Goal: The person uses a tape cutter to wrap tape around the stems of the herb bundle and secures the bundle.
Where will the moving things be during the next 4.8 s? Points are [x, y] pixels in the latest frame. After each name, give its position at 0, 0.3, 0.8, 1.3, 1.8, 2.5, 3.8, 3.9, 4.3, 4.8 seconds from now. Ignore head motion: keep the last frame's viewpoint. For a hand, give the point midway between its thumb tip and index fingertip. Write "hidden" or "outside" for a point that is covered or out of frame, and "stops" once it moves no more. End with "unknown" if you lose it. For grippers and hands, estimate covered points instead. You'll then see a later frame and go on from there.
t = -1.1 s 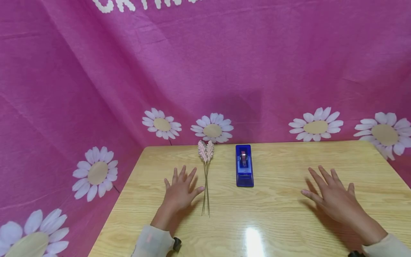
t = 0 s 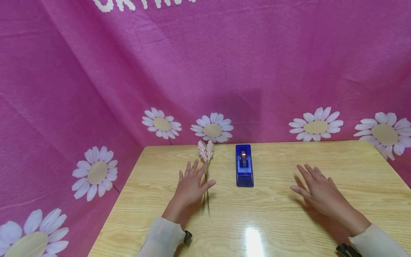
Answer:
right hand: [292, 173] [289, 172] [283, 171] [278, 169] [272, 168] [263, 164] [247, 165] stops

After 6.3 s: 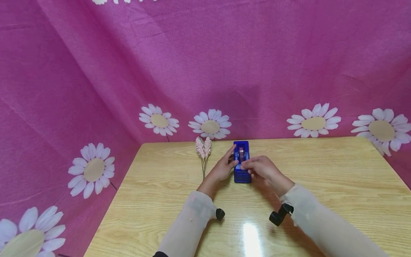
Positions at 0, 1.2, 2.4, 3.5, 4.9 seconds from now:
clear adhesive tape strip: [242, 161] [242, 164] [243, 168] [243, 173] [244, 177]
right hand: [242, 163] [244, 167] [244, 175] [244, 184] [244, 190]

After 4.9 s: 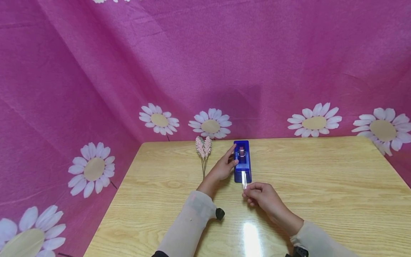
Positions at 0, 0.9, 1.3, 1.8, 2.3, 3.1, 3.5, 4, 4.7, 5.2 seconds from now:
left hand: [238, 150] [231, 148] [224, 148] [213, 151] [206, 158] [208, 172] [208, 174] [205, 173] [201, 168] [197, 171]

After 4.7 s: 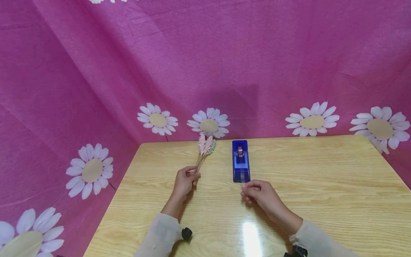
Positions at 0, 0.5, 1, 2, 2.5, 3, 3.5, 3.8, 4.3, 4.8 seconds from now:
pink herb sprig bundle: [200, 163] [199, 162] [201, 165] [224, 186] [246, 178] [261, 172] [266, 172] [267, 175] stops
clear adhesive tape strip: [242, 177] [243, 174] [242, 168] [243, 159] [241, 158] [240, 162] [241, 166] [242, 170] [243, 172] [243, 173]
left hand: [200, 168] [196, 171] [189, 176] [202, 185] [223, 179] [239, 174] [243, 173] [242, 174] stops
right hand: [243, 187] [243, 183] [244, 172] [245, 159] [242, 159] [240, 163] [242, 169] [242, 172] [243, 175] [244, 176]

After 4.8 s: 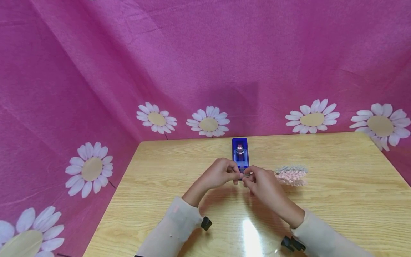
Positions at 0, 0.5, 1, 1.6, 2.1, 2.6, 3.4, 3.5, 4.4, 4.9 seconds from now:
right hand: [244, 174] [248, 163] [245, 176] stops

